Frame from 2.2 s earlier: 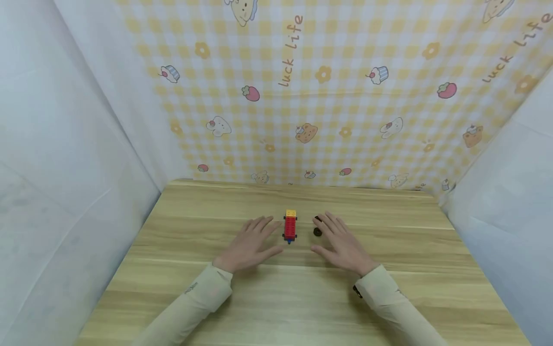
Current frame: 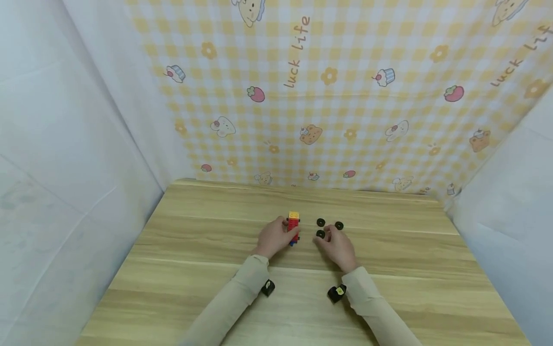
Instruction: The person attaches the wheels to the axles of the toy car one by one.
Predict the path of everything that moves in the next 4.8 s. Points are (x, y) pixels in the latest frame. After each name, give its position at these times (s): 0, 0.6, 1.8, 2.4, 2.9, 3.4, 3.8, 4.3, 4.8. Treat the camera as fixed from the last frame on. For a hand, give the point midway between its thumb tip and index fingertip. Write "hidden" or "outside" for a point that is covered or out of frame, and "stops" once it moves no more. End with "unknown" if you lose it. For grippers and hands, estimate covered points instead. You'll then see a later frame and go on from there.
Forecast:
red, yellow and blue toy car: (294, 227) (291, 224) (284, 213) (291, 212) (295, 210) (294, 211) (296, 211) stops
black toy wheel: (321, 234) (320, 235) (307, 223) stops
left hand: (291, 228) (287, 228) (283, 217) (291, 220) (297, 219) (295, 218) (296, 219) (300, 221) (300, 222)
right hand: (317, 235) (315, 237) (303, 222) (302, 227) stops

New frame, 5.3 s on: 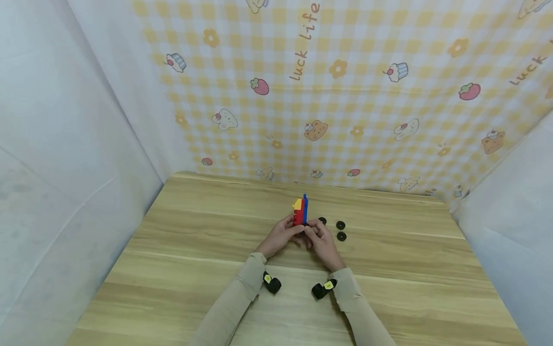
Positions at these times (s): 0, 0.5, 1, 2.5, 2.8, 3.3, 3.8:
red, yellow and blue toy car: (301, 212) (294, 213) (293, 214) (293, 216) (294, 220) stops
black toy wheel: (307, 226) (300, 225) (300, 224) (299, 227) (297, 231) stops
black toy wheel: (341, 236) (341, 236) hidden (337, 232) (333, 231) (322, 224) (305, 214)
left hand: (302, 222) (297, 216) (295, 216) (292, 212) stops
right hand: (301, 228) (301, 228) (321, 228) (331, 231) (327, 230) (317, 220) (302, 217)

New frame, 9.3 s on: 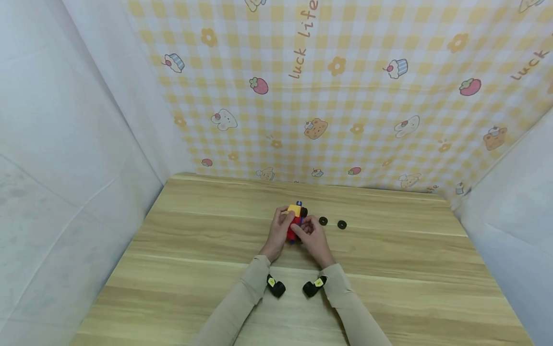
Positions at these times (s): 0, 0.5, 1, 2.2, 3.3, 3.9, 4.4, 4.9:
red, yellow and blue toy car: (295, 222) (295, 221) (303, 217) (295, 211) (302, 205) (296, 205) stops
black toy wheel: (304, 212) (305, 211) (311, 206) hidden (295, 198) (288, 197) stops
right hand: (294, 226) (296, 224) (303, 216) (294, 221) (301, 216) (306, 217) (333, 219) (338, 224)

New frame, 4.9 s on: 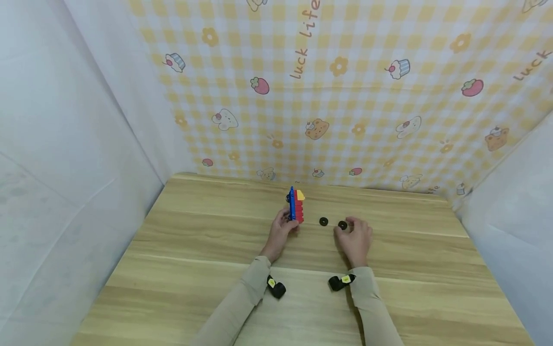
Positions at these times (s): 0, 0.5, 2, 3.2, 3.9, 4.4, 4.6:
red, yellow and blue toy car: (296, 206) (296, 206) (301, 209) (306, 211) stops
black toy wheel: (289, 198) (289, 198) (293, 202) (300, 202) stops
black toy wheel: (343, 225) (343, 221) (311, 221) (304, 227) stops
left hand: (293, 214) (292, 215) (302, 221) stops
right hand: (339, 224) (340, 221) (310, 223) (304, 226) stops

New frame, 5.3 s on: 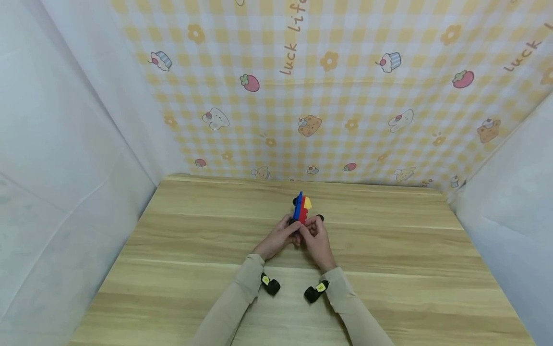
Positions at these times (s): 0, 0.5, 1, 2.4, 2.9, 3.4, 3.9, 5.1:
red, yellow and blue toy car: (301, 210) (299, 211) (291, 212) (296, 222) (297, 227) (296, 227) (297, 229) (298, 234)
black toy wheel: (296, 201) (292, 201) hidden (289, 213) (291, 217) (290, 215) (291, 216) hidden
black toy wheel: (294, 228) (294, 228) (289, 225) (292, 233) (291, 238) (292, 237) (293, 239) (295, 244)
black toy wheel: (320, 218) (320, 218) (320, 218) (324, 215) (318, 214) (314, 219) (302, 220) (303, 217)
left hand: (298, 221) (294, 218) (290, 212) (294, 214) (295, 217) (292, 213) (293, 212) (296, 217)
right hand: (299, 226) (297, 227) (312, 220) (321, 214) (319, 213) (315, 220) (303, 222) (301, 217)

